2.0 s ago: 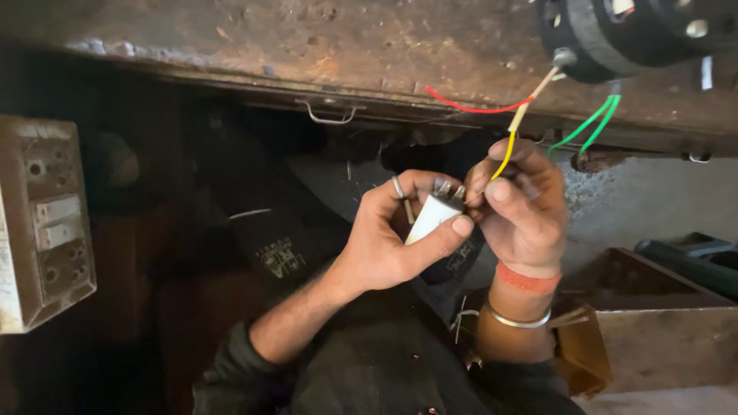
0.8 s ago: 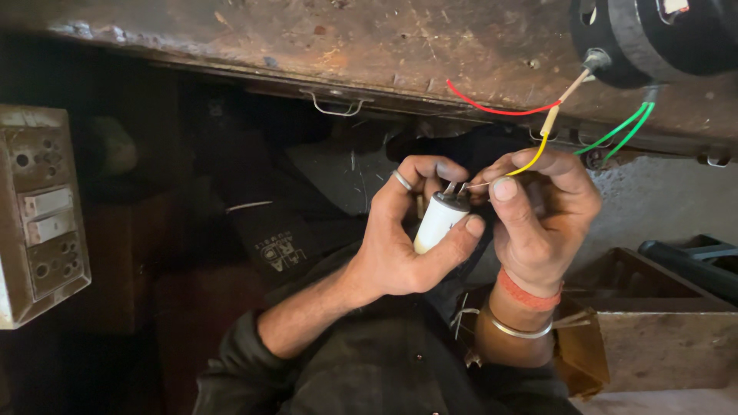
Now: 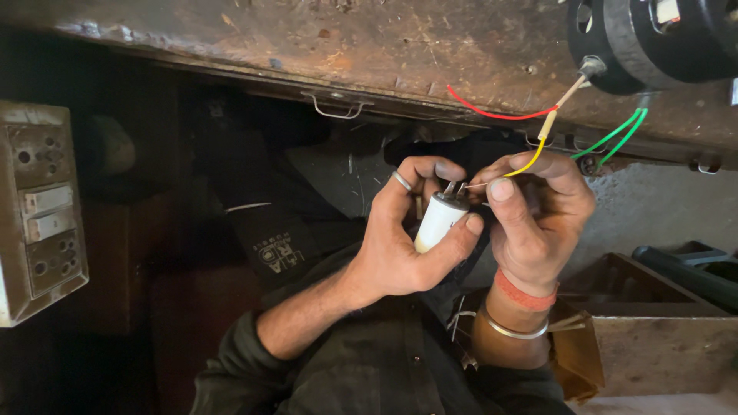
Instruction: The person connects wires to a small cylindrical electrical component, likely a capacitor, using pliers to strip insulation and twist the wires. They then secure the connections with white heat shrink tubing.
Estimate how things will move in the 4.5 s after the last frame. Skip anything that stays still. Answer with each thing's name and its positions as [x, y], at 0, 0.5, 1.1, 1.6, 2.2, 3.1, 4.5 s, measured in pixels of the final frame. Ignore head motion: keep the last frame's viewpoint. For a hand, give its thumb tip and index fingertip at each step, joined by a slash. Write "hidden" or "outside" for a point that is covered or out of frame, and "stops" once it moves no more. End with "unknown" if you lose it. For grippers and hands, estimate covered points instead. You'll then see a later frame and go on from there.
white cylindrical capacitor: [439, 221] [446, 220] [462, 226] [474, 228] [452, 212] [459, 210] [460, 199]
yellow motor wire: [536, 156] [540, 155] [530, 173] [535, 184] [519, 161] [521, 157] [531, 159]
left hand: [475, 226]/[453, 177] [482, 224]/[460, 173] [505, 224]/[460, 189] [504, 228]/[487, 192] [485, 209]/[481, 180] [498, 221]/[479, 184] [494, 213]/[494, 178]
right hand: [500, 182]/[512, 172] [501, 180]/[513, 170] [506, 202]/[501, 188] [511, 212]/[507, 195] [493, 184]/[494, 174] [503, 187]/[498, 190] [521, 185]/[513, 178]

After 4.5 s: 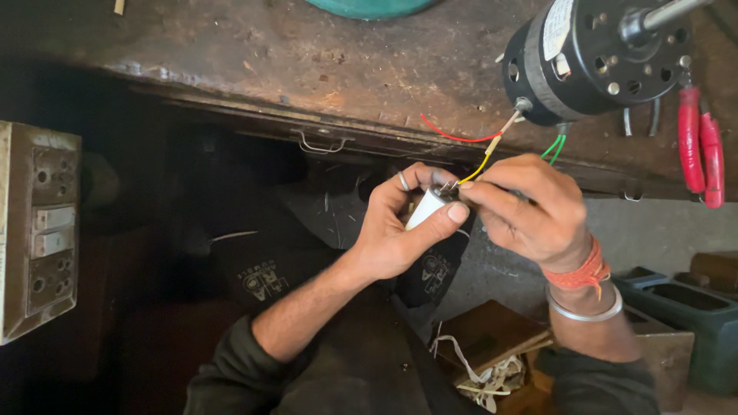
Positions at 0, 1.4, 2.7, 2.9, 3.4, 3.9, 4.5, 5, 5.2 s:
white cylindrical capacitor: [429, 206] [437, 167] [442, 208] [428, 175] [433, 170] [427, 193] [434, 204] [438, 208] [448, 201]
yellow motor wire: [481, 167] [507, 134] [507, 142] [504, 137] [500, 140] [501, 136] [505, 137] [499, 130] [499, 124]
left hand: [458, 215]/[455, 188] [433, 174]/[438, 141] [459, 227]/[461, 200] [434, 203]/[457, 177] [428, 184]/[413, 130] [415, 214]/[438, 172] [439, 217]/[446, 170] [450, 221]/[447, 170] [450, 226]/[453, 168]
right hand: [477, 191]/[469, 182] [473, 195]/[479, 184] [470, 197]/[488, 189] [470, 194]/[484, 187] [463, 189]/[475, 186] [462, 183]/[473, 182] [464, 182]/[477, 179] [469, 178]/[479, 173] [471, 173]/[481, 171]

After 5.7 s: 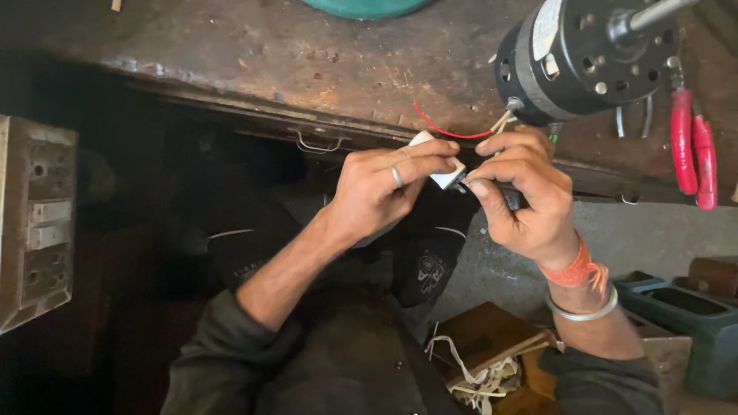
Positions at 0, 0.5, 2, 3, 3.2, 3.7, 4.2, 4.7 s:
white cylindrical capacitor: [438, 161] [440, 198] [434, 184] [424, 200] [431, 207] [436, 208] [440, 209] [442, 208]
yellow motor wire: [499, 129] [507, 134] [495, 134] [454, 183] [475, 164] [475, 164] [491, 167] [491, 161]
left hand: [429, 180]/[445, 164] [438, 167]/[440, 193] [427, 185]/[430, 165] [443, 216]/[437, 188] [447, 223]/[442, 187] [458, 225]/[458, 185] [464, 239]/[464, 186] [463, 235]/[465, 185]
right hand: [472, 177]/[480, 174] [467, 185]/[481, 183] [449, 185]/[463, 182] [466, 177]/[474, 174] [558, 159]/[546, 146] [483, 176]/[487, 167] [473, 209]/[477, 199] [479, 190]/[483, 176]

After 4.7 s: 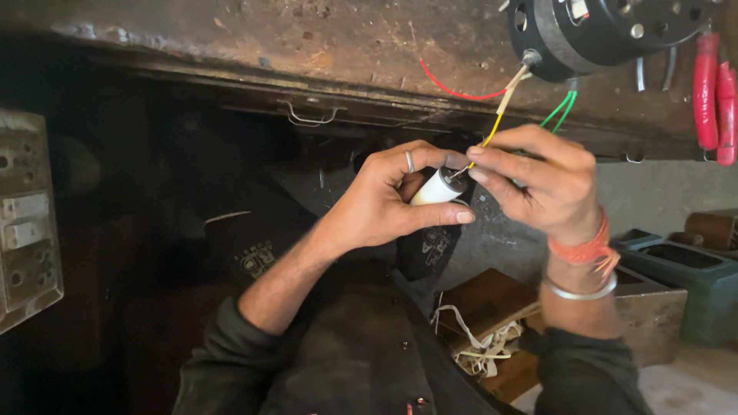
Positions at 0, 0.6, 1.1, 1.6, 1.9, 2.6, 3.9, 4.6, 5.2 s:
white cylindrical capacitor: [438, 190] [439, 188] [440, 180] [438, 181] [434, 173] [429, 175] [425, 178] [415, 184] [408, 158]
yellow motor wire: [491, 135] [494, 134] [494, 139] [499, 120] [494, 98] [465, 144] [465, 144] [470, 140] [463, 109]
red motor wire: [455, 95] [455, 95] [455, 95] [455, 95] [455, 95] [435, 83] [450, 149] [521, 131] [472, 120]
left hand: [462, 219]/[463, 164] [472, 218]/[461, 166] [467, 210]/[449, 151] [467, 207]/[447, 157] [461, 197]/[447, 147] [433, 181]/[440, 144] [438, 184]/[431, 144] [419, 183]/[427, 154] [397, 138]/[443, 131]
right hand: [479, 168]/[483, 153] [478, 162]/[483, 160] [480, 164]/[493, 151] [466, 154]/[471, 143] [466, 165]/[473, 152] [432, 96]/[438, 63] [466, 160]/[461, 146] [520, 178]/[527, 171] [415, 197]/[428, 179]

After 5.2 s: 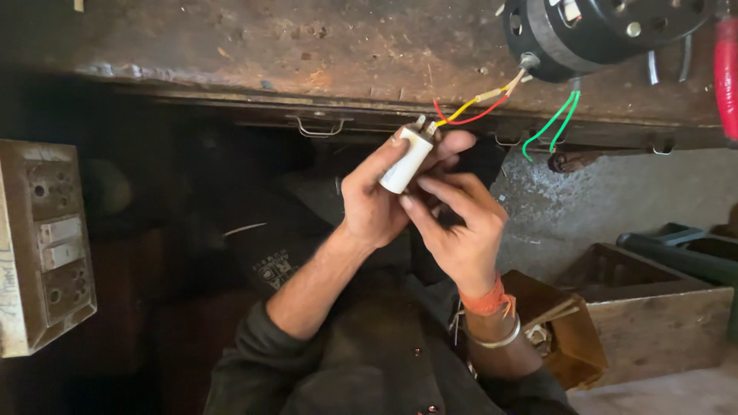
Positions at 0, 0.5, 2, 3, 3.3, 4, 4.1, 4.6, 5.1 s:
white cylindrical capacitor: [406, 160] [406, 167] [465, 189] [454, 177] [454, 179] [453, 179] [455, 176] [452, 170] [446, 175]
yellow motor wire: [460, 111] [457, 117] [494, 140] [487, 128] [490, 129] [485, 129] [487, 130] [489, 132] [483, 137]
red motor wire: [467, 120] [467, 120] [503, 139] [491, 142] [492, 146] [489, 144] [488, 142] [494, 134] [484, 142]
short cream insulating sleeve: hidden hidden [517, 225] [525, 209] [521, 205] [513, 199] [511, 193] [512, 173] [496, 169]
left hand: [395, 141]/[441, 133] [403, 153]/[426, 139] [498, 179]/[511, 179] [493, 186]/[493, 180] [493, 188]/[495, 182] [492, 188]/[493, 183] [494, 185]/[495, 181] [489, 159]/[504, 155] [485, 174]/[494, 164]
right hand: [414, 199]/[427, 181] [414, 201]/[418, 186] [508, 232]/[512, 221] [502, 214]/[515, 208] [501, 212]/[512, 209] [493, 206]/[506, 198] [489, 198]/[501, 191] [487, 179]/[505, 175] [483, 192]/[491, 178]

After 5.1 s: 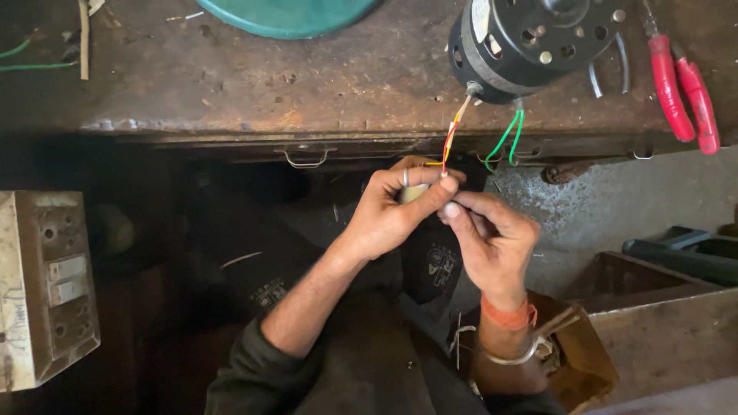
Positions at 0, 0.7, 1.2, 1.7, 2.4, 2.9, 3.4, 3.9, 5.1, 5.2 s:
white cylindrical capacitor: [414, 191] [376, 180] [366, 177] [366, 179] [383, 189] [387, 189] stops
yellow motor wire: [444, 154] [411, 134] [412, 141] [413, 143] [437, 151] [442, 149] [448, 141] [446, 142] stops
red motor wire: [445, 159] [445, 162] [429, 162] [450, 133] [465, 131] [462, 131] [464, 128] [461, 126] [454, 123] [454, 122]
short cream insulating sleeve: [444, 179] [435, 131] stops
left hand: [448, 188]/[457, 179] [388, 169]/[391, 138] [387, 173]/[383, 135] [393, 174]/[397, 164] [363, 174]/[383, 129] [370, 175]/[386, 130] [399, 185]/[400, 146] [417, 202]/[411, 167] [422, 188]/[408, 163] [417, 191]/[405, 164]
right hand: [451, 205]/[457, 192] [454, 219]/[462, 184] [431, 169]/[435, 149] [406, 190]/[416, 153] [424, 172]/[432, 162] [421, 172]/[428, 159] [428, 170]/[439, 156] [427, 175]/[440, 159] [429, 172]/[439, 166] [426, 176]/[434, 168]

